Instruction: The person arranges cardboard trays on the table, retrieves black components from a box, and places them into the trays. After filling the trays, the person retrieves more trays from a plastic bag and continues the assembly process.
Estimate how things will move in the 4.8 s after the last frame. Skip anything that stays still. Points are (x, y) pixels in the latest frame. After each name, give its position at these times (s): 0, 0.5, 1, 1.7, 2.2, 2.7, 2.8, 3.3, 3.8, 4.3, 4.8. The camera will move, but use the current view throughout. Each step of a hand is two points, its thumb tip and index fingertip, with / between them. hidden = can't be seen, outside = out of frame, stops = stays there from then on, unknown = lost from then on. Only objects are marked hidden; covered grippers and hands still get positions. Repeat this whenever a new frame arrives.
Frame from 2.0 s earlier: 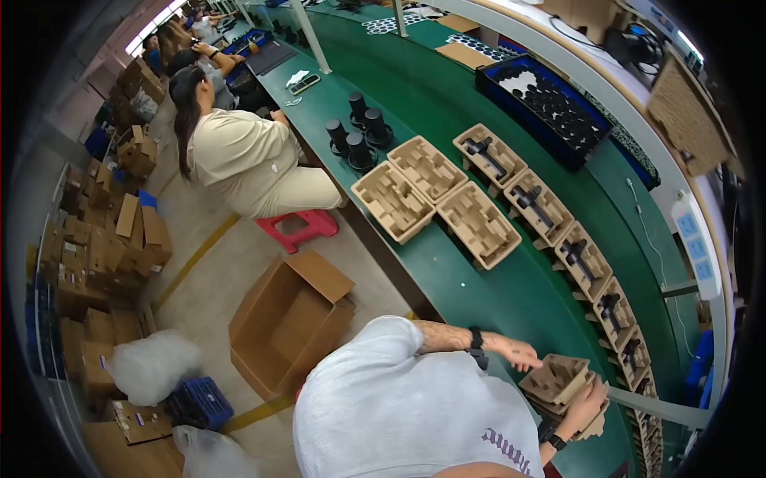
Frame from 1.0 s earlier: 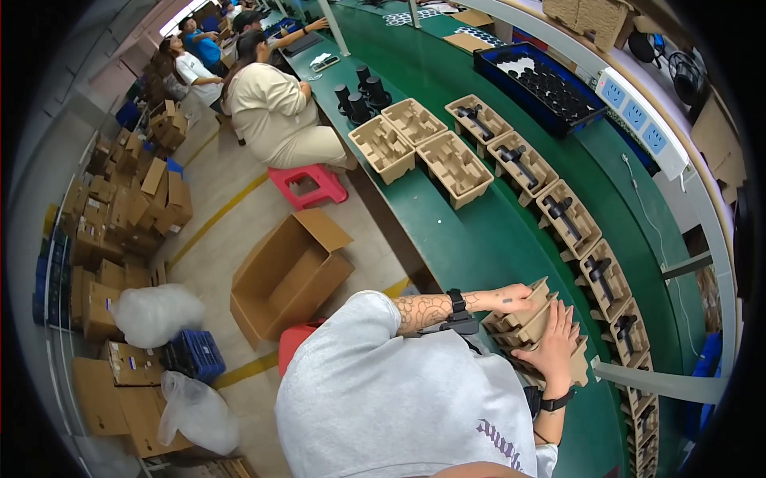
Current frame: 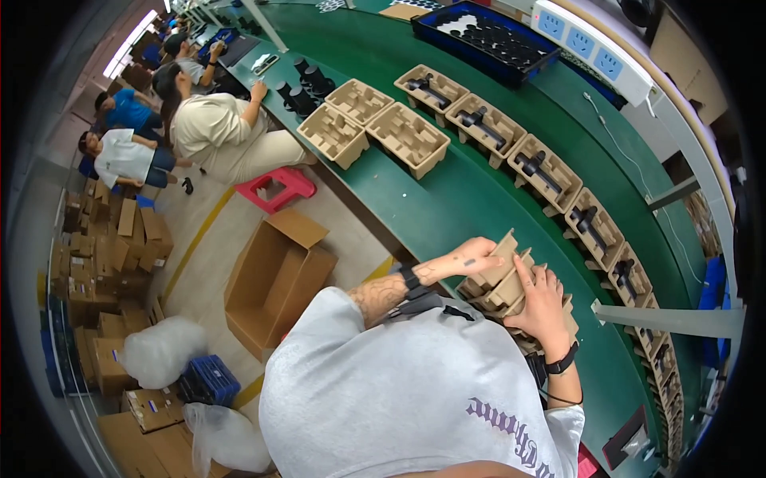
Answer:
molded cardboard tray: (490, 266) (484, 258) (491, 253) (502, 254) (445, 183) (373, 168) (368, 166) (357, 151) stops
molded cardboard tray: (504, 283) (503, 272) (517, 263) (525, 263) (517, 265) (503, 232) (505, 227) (500, 227) (494, 223) (480, 178) (440, 153)
molded cardboard tray: (518, 298) (517, 290) (529, 282) (536, 282) (529, 284) (513, 254) (515, 250) (509, 246) (505, 244) (512, 249) (509, 238)
molded cardboard tray: (533, 311) (532, 305) (545, 300) (551, 300) (546, 300) (523, 271) (525, 268) (520, 264) (513, 262) (520, 269) (516, 255)
molded cardboard tray: (549, 325) (548, 321) (563, 319) (565, 318) (567, 318) (534, 292) (538, 288) (534, 286) (522, 282) (534, 294) (523, 273)
left hand: (503, 261)/(495, 263) (500, 251)/(497, 257) (507, 247)/(507, 244) (513, 251)/(512, 243) (475, 186)/(469, 187) (395, 189)/(391, 189) (395, 183)/(389, 183) (507, 233)/(510, 232) (504, 225)/(507, 222) (493, 185)/(489, 179) (463, 181)/(463, 171)
right hand: (514, 320)/(520, 256) (509, 315)/(518, 250) (517, 307)/(526, 242) (524, 310)/(536, 245) (520, 308)/(527, 248) (500, 270)/(525, 223) (497, 269)/(527, 219) (501, 288)/(533, 234) (501, 293)/(528, 234) (507, 295)/(532, 239) (505, 292)/(541, 247)

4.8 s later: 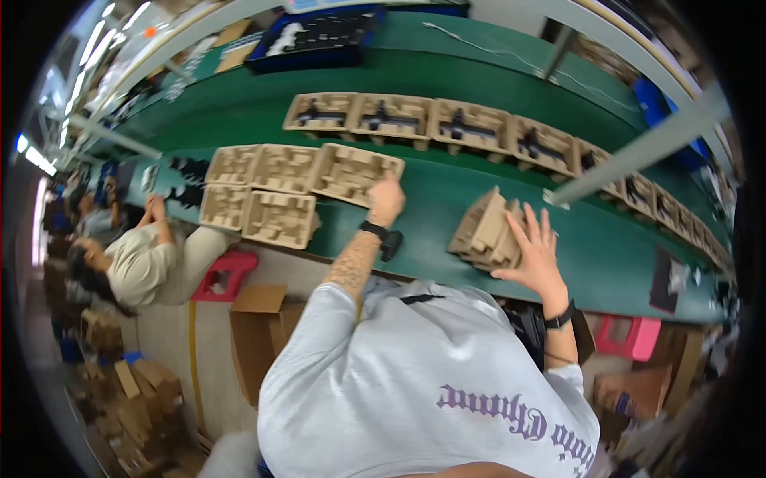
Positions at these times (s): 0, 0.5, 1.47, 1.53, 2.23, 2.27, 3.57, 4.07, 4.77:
molded cardboard tray: (280, 219) (280, 219) (280, 219) (280, 219) (280, 219) (280, 219) (280, 219) (280, 219) (273, 241)
molded cardboard tray: (357, 176) (346, 174) (346, 174) (346, 174) (346, 174) (346, 174) (343, 173) (329, 164) (320, 166)
molded cardboard tray: (478, 223) (464, 219) (431, 237) (431, 237) (437, 222) (438, 222) (485, 238) (474, 237) (461, 243)
molded cardboard tray: (493, 235) (485, 231) (455, 243) (455, 243) (452, 232) (453, 231) (480, 247) (470, 245) (458, 249)
molded cardboard tray: (510, 247) (506, 244) (479, 249) (478, 248) (469, 240) (469, 239) (478, 256) (469, 253) (458, 255)
left hand: (394, 190)/(388, 180) (480, 217)/(483, 219) (431, 243)/(432, 236) (429, 243)/(430, 238) (446, 269)/(451, 253) (436, 254)/(440, 242) (350, 193)/(361, 175) (320, 187)/(331, 171) (287, 272)/(292, 262)
right hand: (502, 273)/(512, 213) (506, 265)/(497, 216) (486, 274)/(455, 240) (484, 275)/(455, 241) (492, 263)/(490, 224) (494, 260)/(493, 223) (516, 251)/(516, 236) (505, 247)/(505, 233) (495, 250)/(495, 236)

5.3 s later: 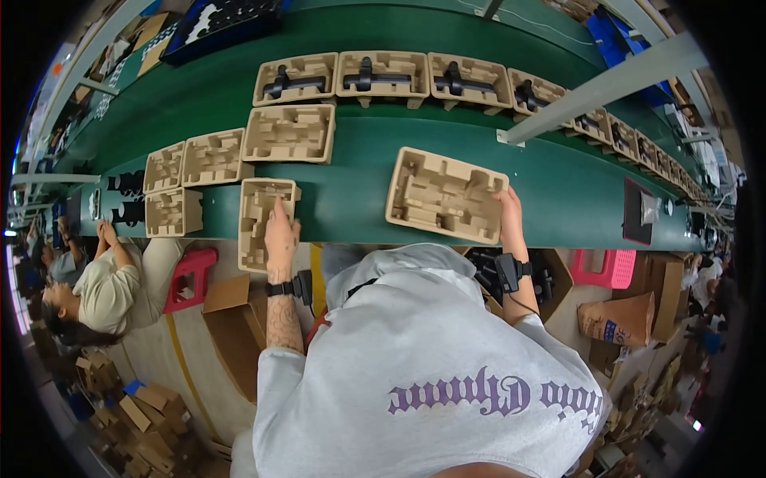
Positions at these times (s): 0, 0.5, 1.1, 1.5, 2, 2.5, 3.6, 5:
molded cardboard tray: (268, 223) (251, 217) (212, 207) stops
molded cardboard tray: (290, 133) (290, 133) (290, 133) (296, 143) (269, 148) stops
molded cardboard tray: (448, 195) (449, 195) (451, 187) (487, 166) (476, 155) (389, 150) (334, 202) (276, 246)
molded cardboard tray: (445, 200) (448, 201) (447, 193) (494, 181) (482, 174) (396, 172) (358, 199) (302, 230)
molded cardboard tray: (443, 204) (446, 207) (444, 199) (501, 196) (491, 199) (406, 200) (392, 194) (348, 145)
left hand: (290, 226)/(281, 201) (249, 236)/(254, 229) (262, 206)/(261, 180) (320, 170)/(322, 163) (339, 168)/(338, 148) (433, 175)/(418, 134) (326, 221)/(324, 217) (283, 234)/(284, 225)
right hand: (496, 194)/(492, 180) (498, 194)/(506, 167) (485, 183)/(501, 188) (480, 196)/(483, 204) (536, 163)/(543, 156) (447, 193)/(448, 163) (416, 224)/(375, 175) (383, 201)/(377, 151)

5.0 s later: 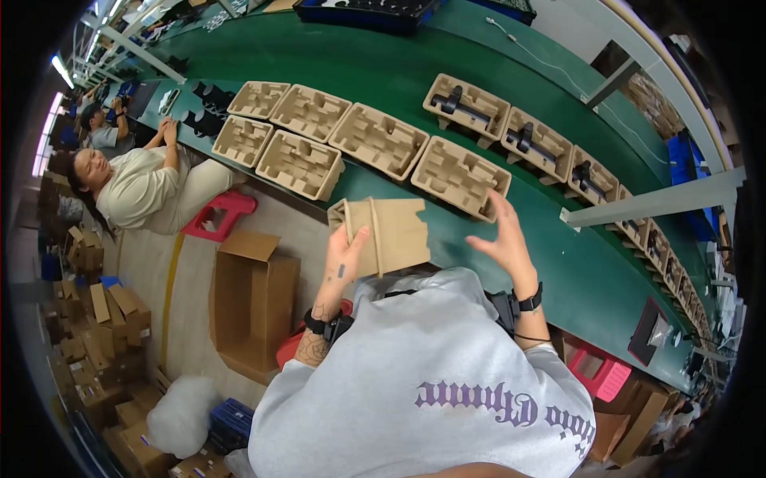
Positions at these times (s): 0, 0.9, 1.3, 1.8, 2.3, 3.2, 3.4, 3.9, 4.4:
molded cardboard tray: (300, 165) (300, 165) (300, 165) (300, 165) (285, 170) (291, 163) stops
molded cardboard tray: (352, 237) (380, 214) (352, 208) (368, 195) (363, 199) stops
molded cardboard tray: (393, 235) (454, 247) (462, 240) (453, 227) (446, 231) stops
black microphone with ring mount: (208, 124) (208, 124) (208, 124) (208, 124) (208, 124) (210, 130) (208, 135) (186, 159) (166, 156)
black microphone with ring mount: (218, 99) (218, 99) (218, 99) (218, 99) (218, 99) (218, 99) (218, 99) (225, 99) (253, 111)
left hand: (367, 229)/(370, 220) (380, 210)/(379, 203) (400, 217)/(392, 212) (410, 211)/(404, 207) (293, 190)/(290, 189) (218, 122)/(209, 112) (204, 123)/(202, 124) (195, 137)/(197, 122) (183, 123)/(191, 121)
right hand: (472, 247)/(489, 198) (469, 289)/(477, 234) (471, 277)/(491, 252) (467, 265)/(473, 252) (553, 263)/(557, 251) (174, 116)/(178, 110) (200, 97)/(203, 79) (229, 91)/(234, 85) (249, 108)/(258, 99)

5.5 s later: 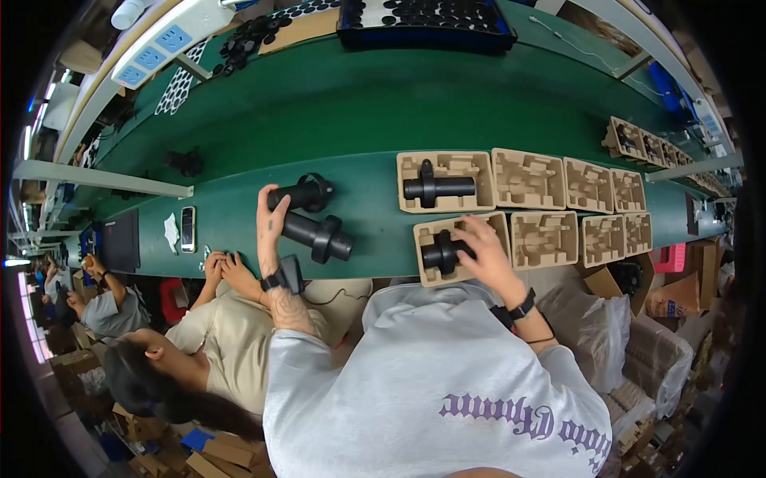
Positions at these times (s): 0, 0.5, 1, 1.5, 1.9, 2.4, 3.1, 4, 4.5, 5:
black microphone with ring mount: (316, 235) (368, 277) (371, 239) (475, 221) (521, 189) (503, 185) stops
black microphone with ring mount: (300, 195) (462, 235) (537, 244) (540, 250) stops
left hand: (292, 194)/(283, 181) (432, 243)/(453, 272) (417, 233)/(434, 230) (468, 236)/(482, 252) (440, 243)/(435, 215) (410, 228)/(401, 204) (627, 320)/(622, 317) (612, 276)/(608, 269) (612, 292)/(616, 281) (614, 292)/(619, 285)
right hand: (465, 254)/(461, 233) (455, 269)/(462, 230) (545, 252)/(551, 235) (473, 248)/(470, 226) (532, 196)/(535, 172) (574, 246)/(585, 227) (562, 334)/(557, 337) (617, 306)/(613, 309) (611, 301)/(608, 304) (616, 307)/(616, 311)

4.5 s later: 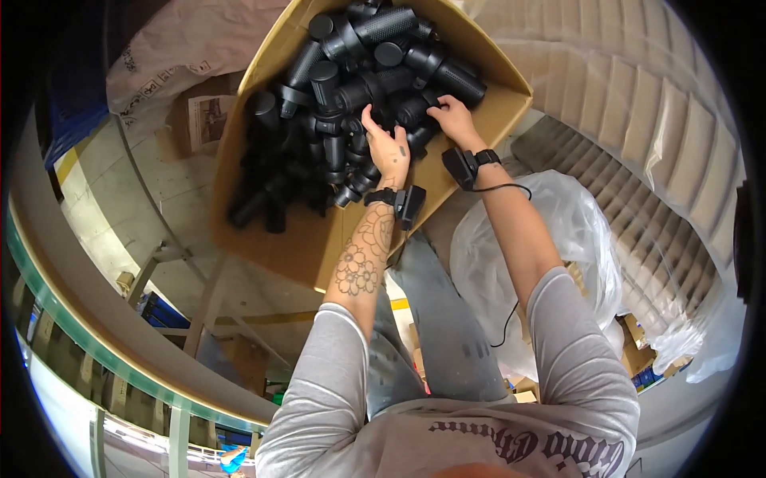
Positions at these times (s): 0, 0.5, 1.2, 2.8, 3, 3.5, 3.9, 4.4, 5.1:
black microphone with ring mount: (419, 110) (439, 122) (501, 200) (305, 470) (297, 452) (314, 466) (313, 465) (313, 465) (308, 453)
black microphone with ring mount: hidden hidden hidden (406, 463) (401, 458) (353, 457) (348, 467) (333, 442) (333, 437)
pair of black microphones: (365, 105) (359, 98) (348, 96) (403, 472) (399, 467) (351, 468) (342, 467) (357, 468) (368, 466)
left hand: (399, 129)/(368, 107) (401, 123)/(380, 94) (409, 84)/(379, 86) (416, 474)/(414, 473) (413, 470)/(411, 468) (369, 473)/(366, 468) (360, 471)/(352, 467) (368, 473)/(364, 468) (380, 471)/(376, 467)
right hand: (428, 110)/(437, 101) (450, 126)/(461, 119) (511, 228)/(517, 219) (319, 473)/(312, 471) (310, 457)/(305, 453) (324, 471)/(315, 471) outside/(342, 476) (342, 453)/(327, 461) (322, 437)/(305, 442)

